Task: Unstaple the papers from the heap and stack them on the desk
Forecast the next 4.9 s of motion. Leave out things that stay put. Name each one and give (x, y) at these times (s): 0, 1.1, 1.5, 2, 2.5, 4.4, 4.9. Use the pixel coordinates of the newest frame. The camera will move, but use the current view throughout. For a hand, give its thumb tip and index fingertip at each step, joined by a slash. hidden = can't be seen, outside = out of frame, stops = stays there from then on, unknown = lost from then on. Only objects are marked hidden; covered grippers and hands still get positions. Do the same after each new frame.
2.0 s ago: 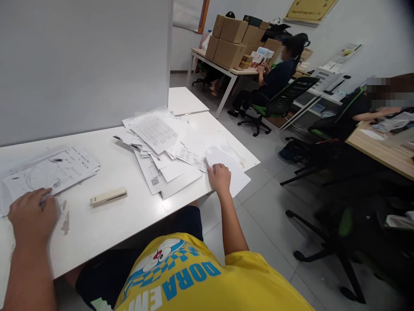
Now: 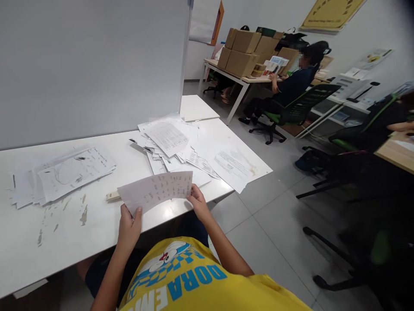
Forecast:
white paper with rows of handwriting: (157, 190) (164, 201) (165, 200) (167, 200) (168, 190) hidden (70, 164)
left hand: (140, 207)/(132, 203) (137, 215)/(134, 204) (131, 202)/(133, 192) (136, 203)/(135, 194) (138, 207)/(131, 192) unknown
right hand: (186, 195)/(183, 188) (189, 202)/(185, 192) (190, 200)/(185, 192) (188, 200)/(182, 196) (196, 192)/(189, 186) (219, 167)/(223, 166) (213, 162)/(221, 163)

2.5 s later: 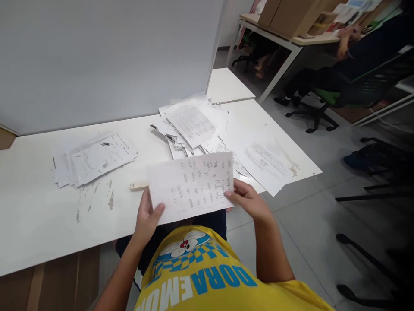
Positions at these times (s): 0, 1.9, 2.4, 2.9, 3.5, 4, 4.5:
white paper with rows of handwriting: (191, 186) hidden (89, 159) stops
white printed form: (266, 167) (266, 167) (276, 165) (273, 165) (183, 186) (181, 199) (183, 191)
right hand: (225, 192)/(215, 183) (250, 160)/(254, 158) (242, 153)/(252, 155) (248, 156)/(243, 155) (188, 211)/(186, 197) (215, 188)/(211, 179) (214, 189)/(210, 185)

